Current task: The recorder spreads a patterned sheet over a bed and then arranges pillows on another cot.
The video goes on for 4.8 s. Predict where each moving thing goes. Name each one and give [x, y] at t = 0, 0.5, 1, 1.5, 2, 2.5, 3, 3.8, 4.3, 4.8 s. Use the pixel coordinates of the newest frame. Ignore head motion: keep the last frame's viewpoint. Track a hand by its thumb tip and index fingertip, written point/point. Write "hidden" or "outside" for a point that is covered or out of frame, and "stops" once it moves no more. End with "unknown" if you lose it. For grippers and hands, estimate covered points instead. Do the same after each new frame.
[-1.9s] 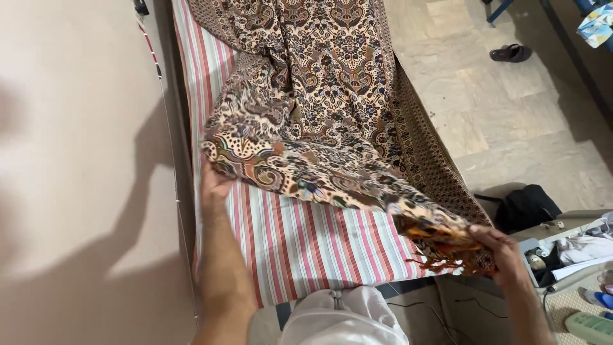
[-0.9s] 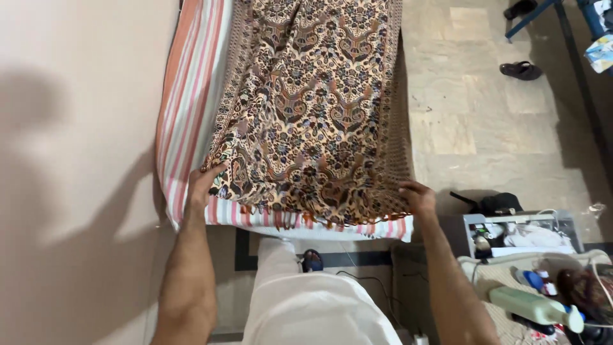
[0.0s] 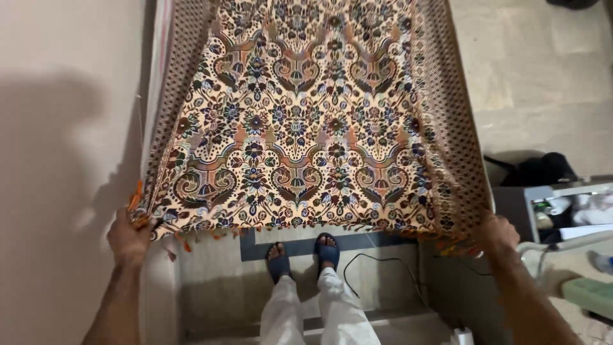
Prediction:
brown floral patterned sheet: [306, 120] [301, 130] [295, 129] [250, 132] [232, 143] [223, 114] [213, 112] [196, 137] [217, 139] [212, 135]
left hand: [157, 219]/[133, 211] [175, 226]/[162, 220] [191, 230]/[186, 221] [164, 237]/[163, 230] [123, 227]/[111, 227] [137, 186]/[137, 184] [118, 200]/[124, 196] [105, 218]/[99, 217] [112, 214]/[110, 212] [139, 210]/[138, 198]
right hand: [484, 221]/[485, 217] [377, 226]/[375, 223] [211, 201]/[216, 198] [152, 179]/[179, 149] [145, 175]/[152, 152] [125, 159]/[132, 134] [119, 130]/[122, 108] [124, 195]/[119, 180] [190, 208]/[191, 201] [172, 207]/[180, 207]

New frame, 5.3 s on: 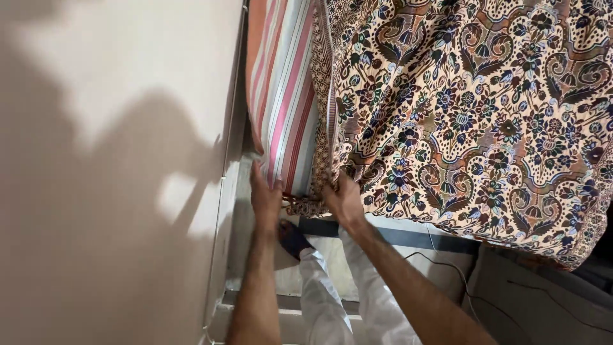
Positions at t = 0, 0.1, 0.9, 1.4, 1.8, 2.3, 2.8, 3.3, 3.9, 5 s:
brown floral patterned sheet: [460, 120] [459, 118] [440, 116] [425, 117] [430, 118] [433, 134] [425, 140] [415, 126] [439, 137] [446, 143]
left hand: [283, 177]/[259, 159] [288, 176]/[268, 156] [266, 154]/[275, 156] [237, 168]/[224, 162] [289, 192]/[270, 163] [297, 186]/[289, 152] [398, 212]/[408, 183] [481, 234]/[499, 209] [557, 247]/[578, 226] [529, 239]/[544, 213]
right hand: [331, 187]/[330, 186] [327, 192]/[327, 193] [286, 202]/[284, 186] [346, 209]/[340, 204] [392, 205]/[385, 206] [398, 252]/[390, 256] [466, 222]/[457, 221] [553, 258]/[546, 256] [599, 265]/[572, 261] [606, 291]/[604, 291]

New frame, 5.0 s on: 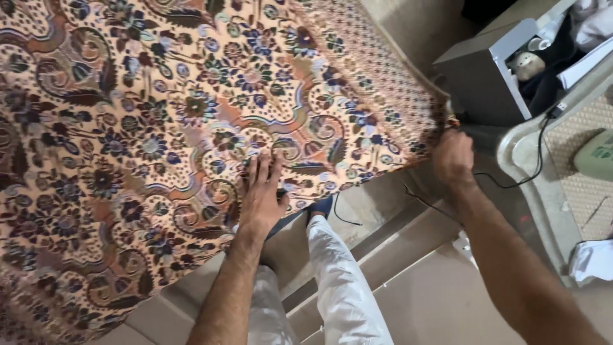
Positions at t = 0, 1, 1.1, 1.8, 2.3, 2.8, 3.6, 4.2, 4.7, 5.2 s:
brown floral patterned sheet: [192, 134] [177, 152] [177, 152] [177, 152] [183, 158] [168, 173] outside stops
left hand: [285, 196]/[277, 157] [246, 234]/[220, 207] [229, 248]/[198, 223] [179, 272]/[162, 249] [41, 343]/outside outside outside [82, 336]/[39, 332] outside outside
right hand: [444, 140]/[448, 138] [317, 180]/[302, 145] [322, 182]/[305, 148] [245, 249]/[231, 213] [160, 287]/[127, 269] [149, 290]/[121, 270] [189, 287]/[155, 268] [263, 233]/[275, 193] [299, 290]/[312, 238] outside/[607, 282]

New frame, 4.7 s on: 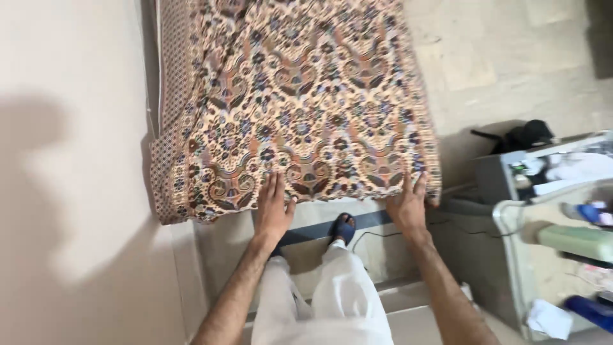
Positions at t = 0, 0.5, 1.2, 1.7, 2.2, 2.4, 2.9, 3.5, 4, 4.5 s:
left hand: [293, 196]/[277, 169] [363, 180]/[348, 147] [475, 61]/[464, 21] [518, 50]/[490, 24] [516, 47]/[481, 21] [508, 42]/[471, 19] outside outside outside outside
right hand: [385, 196]/[407, 169] [495, 182]/[512, 161] [560, 89]/[572, 72] [594, 44]/[593, 31] [562, 29]/[559, 14] [566, 1]/outside outside outside outside outside

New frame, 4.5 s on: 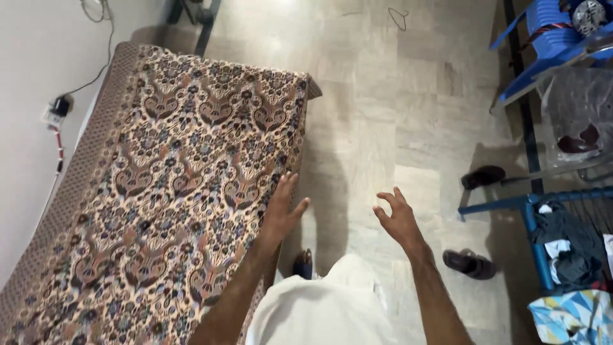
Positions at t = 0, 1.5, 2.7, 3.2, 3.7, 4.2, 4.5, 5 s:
brown floral patterned sheet: [168, 196] [168, 196] [168, 196] [168, 196] [161, 94] [164, 85] [158, 82] [144, 68]
left hand: [308, 200]/[293, 174] outside outside [118, 11]/[118, 27] [138, 30]/[140, 48] [132, 34]/[133, 45] [124, 29]/[122, 42] [112, 9]/[111, 27]
right hand: [374, 206]/[378, 193] outside outside [110, 16]/[110, 20] [110, 36]/[106, 44] [104, 35]/[105, 36] [95, 32]/[101, 32] [80, 12]/[88, 10]

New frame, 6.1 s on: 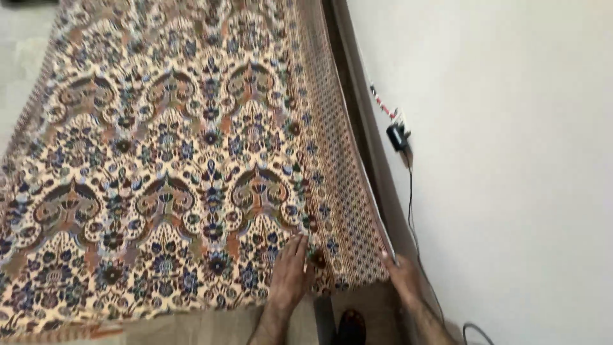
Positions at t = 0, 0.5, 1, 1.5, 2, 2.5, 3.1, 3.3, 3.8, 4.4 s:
brown floral patterned sheet: [192, 158] [194, 147] [221, 193] [230, 196] [157, 104] stops
left hand: [308, 264]/[304, 234] [315, 269]/[307, 233] [322, 281]/[312, 244] [314, 281]/[306, 246] [288, 293]/[283, 253] [204, 247]/[191, 180] outside outside outside outside
right hand: [385, 253]/[387, 262] [383, 258]/[382, 259] [378, 255]/[386, 253] [396, 256]/[400, 272] [378, 251]/[396, 237] [353, 192]/[383, 158] outside/[372, 258] outside/[261, 279] outside outside

